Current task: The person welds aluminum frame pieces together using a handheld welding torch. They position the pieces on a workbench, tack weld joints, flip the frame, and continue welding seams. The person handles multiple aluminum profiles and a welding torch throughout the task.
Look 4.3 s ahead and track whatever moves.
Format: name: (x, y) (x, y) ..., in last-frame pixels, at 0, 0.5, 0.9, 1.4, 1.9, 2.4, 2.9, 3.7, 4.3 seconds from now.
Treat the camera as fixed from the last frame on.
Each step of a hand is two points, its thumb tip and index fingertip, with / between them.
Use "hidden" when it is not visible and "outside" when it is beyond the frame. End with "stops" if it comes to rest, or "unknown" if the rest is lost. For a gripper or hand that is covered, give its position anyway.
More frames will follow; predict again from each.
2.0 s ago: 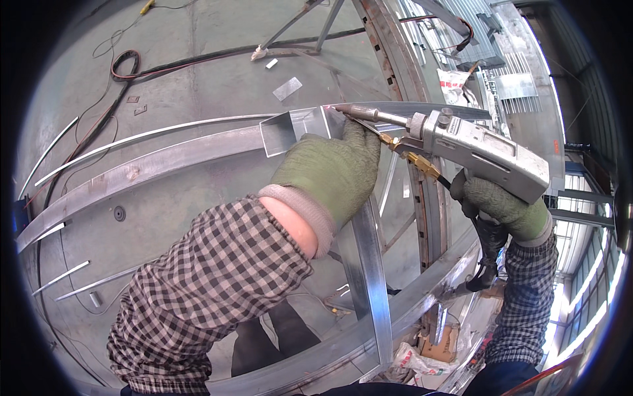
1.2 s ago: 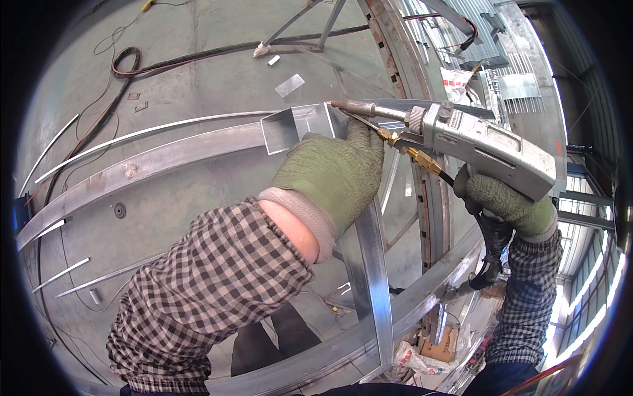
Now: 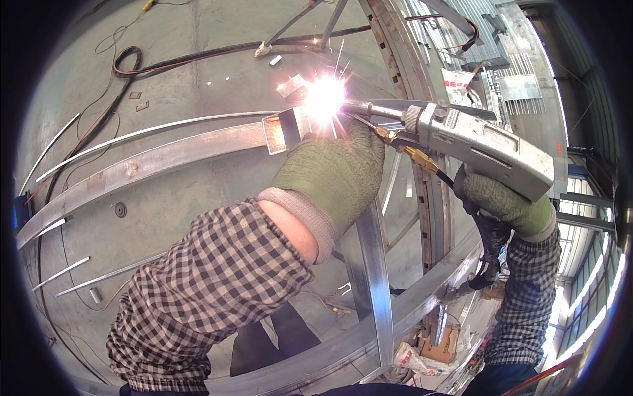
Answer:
handheld welding torch: (469, 142) (469, 139) (508, 168) (502, 267) (511, 313) (540, 342) (511, 336) (421, 214) (397, 227)
left hand: (349, 168)/(361, 130) (347, 159)/(357, 124) (336, 162)/(351, 130) (316, 146)/(337, 115) (340, 312)/(370, 284) (340, 293)/(365, 271) (363, 343)/(379, 323) (333, 347)/(327, 325) (335, 341)/(325, 313)
right hand: (466, 180)/(466, 183) (467, 181)/(464, 171) (500, 208)/(492, 187) (485, 282)/(481, 276) (496, 320)/(488, 316) (529, 341)/(524, 331) (495, 336)/(491, 328) (410, 223)/(406, 218) (382, 274)/(405, 246)

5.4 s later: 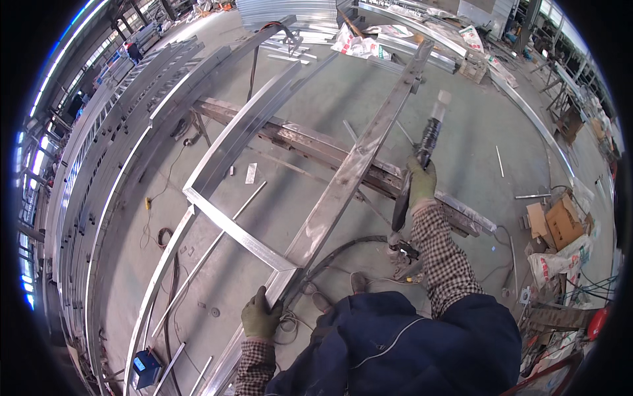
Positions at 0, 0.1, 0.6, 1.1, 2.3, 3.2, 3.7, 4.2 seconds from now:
handheld welding torch: (438, 111) (443, 125) (407, 146) (402, 161) (388, 169) stops
left hand: (280, 305)/(263, 288) (279, 305)/(262, 289) (278, 306)/(261, 293) (283, 309)/(266, 292) (278, 293)/(259, 278) (464, 244)/(462, 236) (504, 213)/(500, 211) (503, 166)/(497, 166)
right hand: (409, 159)/(411, 157) (417, 158)/(417, 158) (401, 156)/(402, 159) (404, 156)/(397, 159) (442, 234)/(446, 224) (497, 312)/(495, 311) (505, 299)/(502, 299) (522, 239)/(519, 240)

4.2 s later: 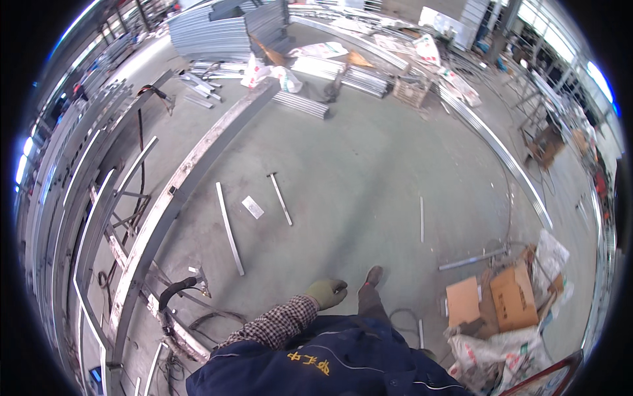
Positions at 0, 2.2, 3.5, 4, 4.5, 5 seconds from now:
short mitered aluminum square tube: hidden (107, 87) (82, 104) (66, 152) (72, 135) (87, 135)
left hand: (345, 292)/(344, 285) (227, 69)/(226, 75) (139, 134)/(141, 140) (129, 145)/(132, 151) (113, 155)/(115, 164) (113, 159)/(116, 159)
right hand: (415, 351)/(414, 349) (287, 79)/(287, 80) (99, 137)/(94, 139) (90, 168)/(81, 173) (103, 141)/(94, 153) (112, 128)/(109, 139)

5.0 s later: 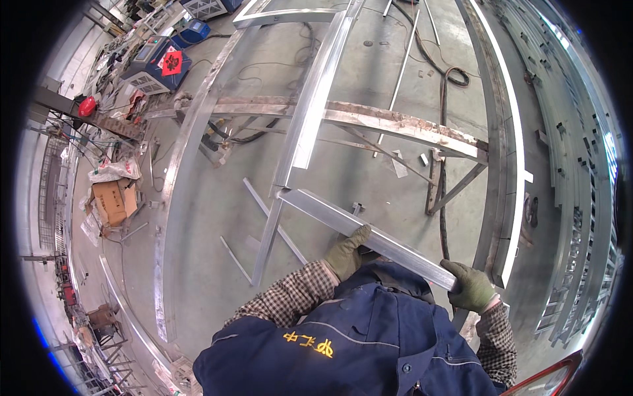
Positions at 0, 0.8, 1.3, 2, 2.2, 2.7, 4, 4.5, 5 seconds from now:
short mitered aluminum square tube: (369, 238) (416, 250) (432, 256) (398, 245) (393, 243) (387, 239) (390, 241) (399, 240) (394, 241)
left hand: (364, 226)/(374, 230) (332, 213)/(344, 220) (322, 215)/(334, 219) (333, 221)/(346, 223) stops
right hand: (453, 293)/(445, 267) (435, 275)/(443, 252) (489, 288)/(494, 284) (492, 286)/(496, 283) (494, 287)/(497, 283) stops

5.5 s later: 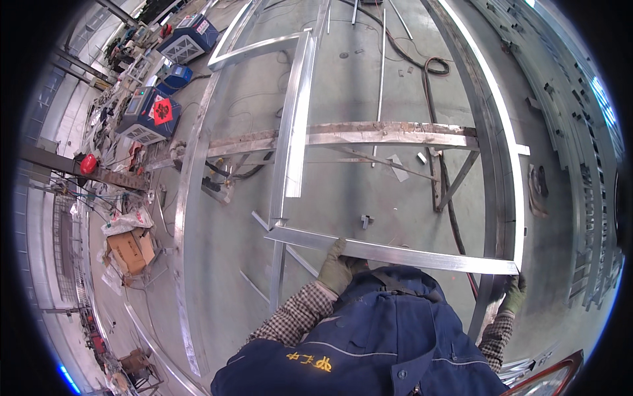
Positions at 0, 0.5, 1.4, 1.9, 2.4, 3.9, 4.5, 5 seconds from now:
short mitered aluminum square tube: (394, 254) (394, 255) (397, 264) (417, 265) (398, 270) (391, 266) (400, 266) (396, 263)
left hand: (339, 239)/(353, 241) (340, 238)/(353, 240) (321, 246)/(341, 246) (319, 244)/(337, 246) (317, 258)/(339, 258) (335, 268)/(351, 265) (328, 266)/(347, 263) (342, 265)/(361, 266)
right hand: (514, 275)/(516, 272) (513, 277)/(515, 273) (508, 285)/(510, 280) (506, 278)/(507, 275) (508, 279)/(510, 274) (516, 260)/(517, 259) (520, 258)/(513, 259) (525, 254)/(520, 254)

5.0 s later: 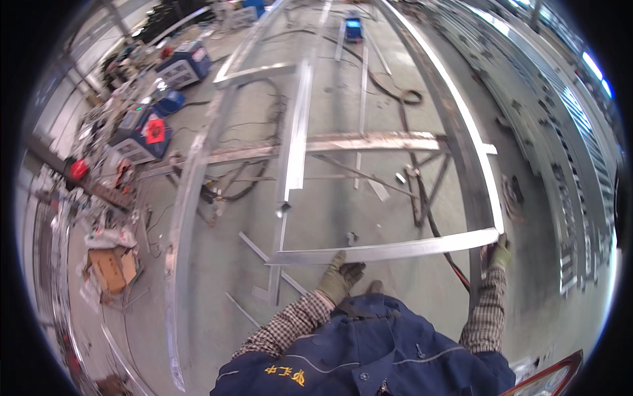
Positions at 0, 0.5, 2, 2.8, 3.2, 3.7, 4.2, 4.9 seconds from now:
short mitered aluminum square tube: (388, 251) (391, 250) (460, 234) (484, 205) (484, 203) (491, 198) (476, 205) (476, 205)
left hand: (339, 252)/(355, 255) (332, 252)/(347, 256) (442, 204)/(439, 213) (479, 213)/(466, 198) (478, 215)/(465, 202) (468, 233)/(458, 216) (328, 329)/(328, 321) outside
right hand: (505, 232)/(499, 234) (501, 231)/(495, 236) (476, 308)/(489, 294) (475, 278)/(489, 273) (474, 278)/(495, 266) (481, 256)/(500, 239) (345, 305)/(339, 289) (245, 386)/(241, 378)

